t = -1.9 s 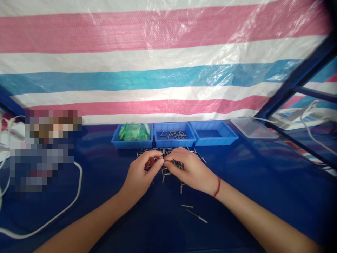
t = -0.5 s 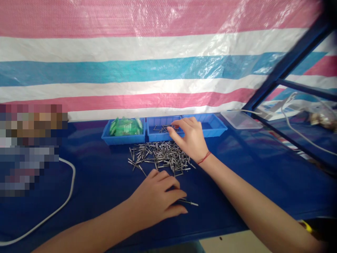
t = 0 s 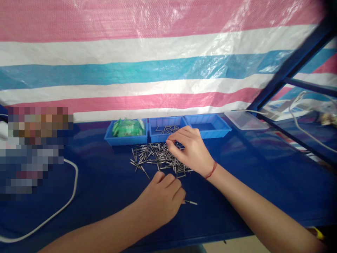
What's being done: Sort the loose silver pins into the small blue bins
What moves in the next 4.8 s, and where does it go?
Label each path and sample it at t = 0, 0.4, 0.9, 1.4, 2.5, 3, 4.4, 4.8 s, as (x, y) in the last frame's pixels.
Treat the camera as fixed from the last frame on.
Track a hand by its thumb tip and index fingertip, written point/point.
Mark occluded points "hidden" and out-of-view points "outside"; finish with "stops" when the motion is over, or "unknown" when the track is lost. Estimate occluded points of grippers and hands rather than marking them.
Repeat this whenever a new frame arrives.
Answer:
silver pin: (190, 202) (190, 202) (190, 202) (190, 202) (190, 202) (190, 202) (182, 173) (177, 171)
left hand: (185, 198)/(180, 197) (155, 156)/(156, 155) (155, 158)/(152, 146) (154, 159)/(155, 158) (156, 162)/(160, 162) (182, 207)/(181, 194) (161, 166)/(164, 166) (177, 190)/(177, 181)
right hand: (168, 142)/(170, 147) (163, 153)/(163, 158) (157, 156)/(157, 163) (155, 160)/(152, 162) (160, 164)/(161, 165) (179, 128)/(178, 121) (183, 172)/(184, 176) (183, 170)/(183, 174)

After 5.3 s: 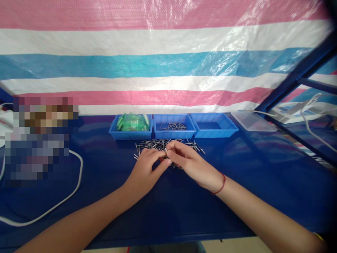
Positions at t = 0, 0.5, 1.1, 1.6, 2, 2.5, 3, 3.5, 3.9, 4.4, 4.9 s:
silver pin: (166, 152) (163, 152) (159, 149) (169, 126) hidden hidden hidden hidden hidden hidden hidden
left hand: (169, 161)/(169, 160) (166, 158)/(165, 163) (159, 154)/(160, 155) (164, 161)/(167, 159) (173, 173)/(181, 171) (184, 164)/(181, 164) (178, 159)/(179, 158) (177, 162)/(179, 159) (165, 153)/(167, 156) (159, 149)/(161, 149) (167, 148)/(167, 148)
right hand: (166, 151)/(168, 155) (165, 154)/(167, 156) (167, 153)/(164, 154) (176, 127)/(176, 126) (187, 128)/(183, 132) (188, 133)/(182, 127) (183, 138)/(178, 131) (178, 142)/(172, 137) (183, 137)/(177, 132) (171, 150)/(170, 152) (170, 150)/(169, 156)

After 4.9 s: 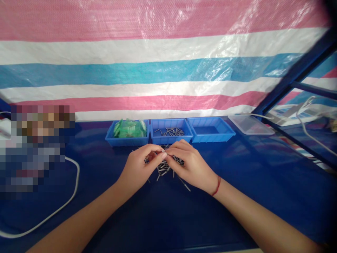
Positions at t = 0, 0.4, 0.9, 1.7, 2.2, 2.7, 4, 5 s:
silver pin: (164, 151) (165, 150) (173, 132) hidden hidden hidden hidden hidden
silver pin: hidden hidden hidden (162, 157) (164, 151) (165, 149) hidden hidden
left hand: (164, 155)/(163, 155) (160, 153)/(162, 152) (159, 154)/(162, 146) (160, 159)/(160, 160) (161, 153)/(161, 152) (160, 152)/(161, 150) (152, 157)/(151, 156) (152, 157)/(152, 156)
right hand: (166, 157)/(166, 164) (169, 154)/(168, 155) (173, 136)/(176, 136) (165, 160)/(165, 161) (166, 155)/(163, 157) (169, 152)/(169, 151) (174, 147)/(171, 144) (169, 153)/(165, 151)

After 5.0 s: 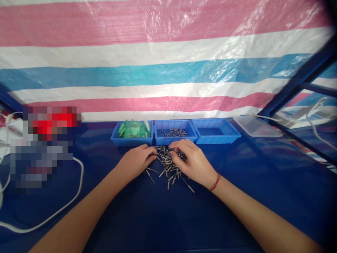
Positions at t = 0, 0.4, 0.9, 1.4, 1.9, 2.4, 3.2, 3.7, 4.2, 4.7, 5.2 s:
left hand: (156, 157)/(156, 156) (157, 152)/(157, 155) (165, 154)/(166, 155) (166, 155)/(169, 151) (168, 156)/(167, 156) (165, 153)/(163, 153) (168, 170)/(170, 172) (173, 171)/(169, 172) (161, 150)/(161, 155) (167, 155)/(167, 152) (165, 153)/(164, 154)
right hand: (173, 153)/(169, 151) (171, 155)/(167, 153) (169, 156)/(166, 154) (174, 151)/(171, 154) (170, 155)/(169, 157) (171, 154)/(165, 154) (182, 139)/(180, 144) (179, 144)/(176, 149) (173, 153)/(172, 155) (172, 152)/(171, 154) (172, 153)/(167, 153)

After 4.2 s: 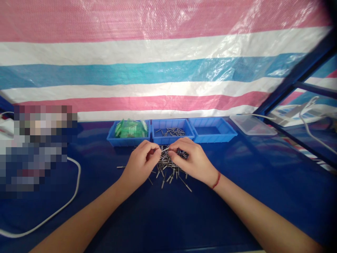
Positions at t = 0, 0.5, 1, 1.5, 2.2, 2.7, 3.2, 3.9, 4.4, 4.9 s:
left hand: (158, 150)/(159, 155) (164, 155)/(164, 152) (162, 153)/(161, 153) (162, 154)/(163, 146) (169, 169)/(167, 168) (161, 154)/(161, 157) (164, 155)/(165, 153) (162, 155)/(162, 155) (166, 163)/(168, 162) (168, 168)/(168, 169)
right hand: (170, 153)/(169, 155) (169, 152)/(168, 154) (170, 152)/(164, 153) (172, 136)/(176, 143) (171, 146)/(174, 156) (168, 150)/(171, 156) (168, 151)/(167, 154) (170, 153)/(166, 154) (173, 137)/(182, 147) (173, 145)/(183, 156)

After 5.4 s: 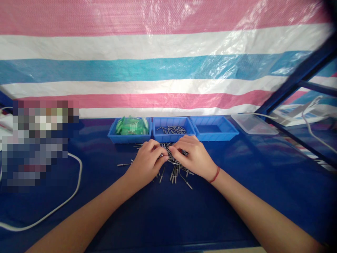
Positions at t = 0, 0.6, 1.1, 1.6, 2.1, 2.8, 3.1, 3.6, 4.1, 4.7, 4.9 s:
left hand: (167, 157)/(166, 159) (167, 150)/(162, 150) (167, 154)/(169, 159) (165, 153)/(162, 153) (168, 156)/(169, 155) (178, 168)/(179, 170) (177, 165)/(179, 167) (172, 166)/(172, 160) (170, 165)/(170, 164) (166, 163)/(167, 161) (167, 163)/(167, 162)
right hand: (170, 149)/(177, 158) (166, 156)/(164, 155) (169, 153)/(164, 150) (170, 152)/(166, 149) (175, 132)/(175, 133) (173, 139)/(171, 144) (173, 141)/(171, 145) (172, 143)/(170, 148) (172, 145)/(171, 149) (170, 147)/(169, 152) (170, 147)/(169, 153)

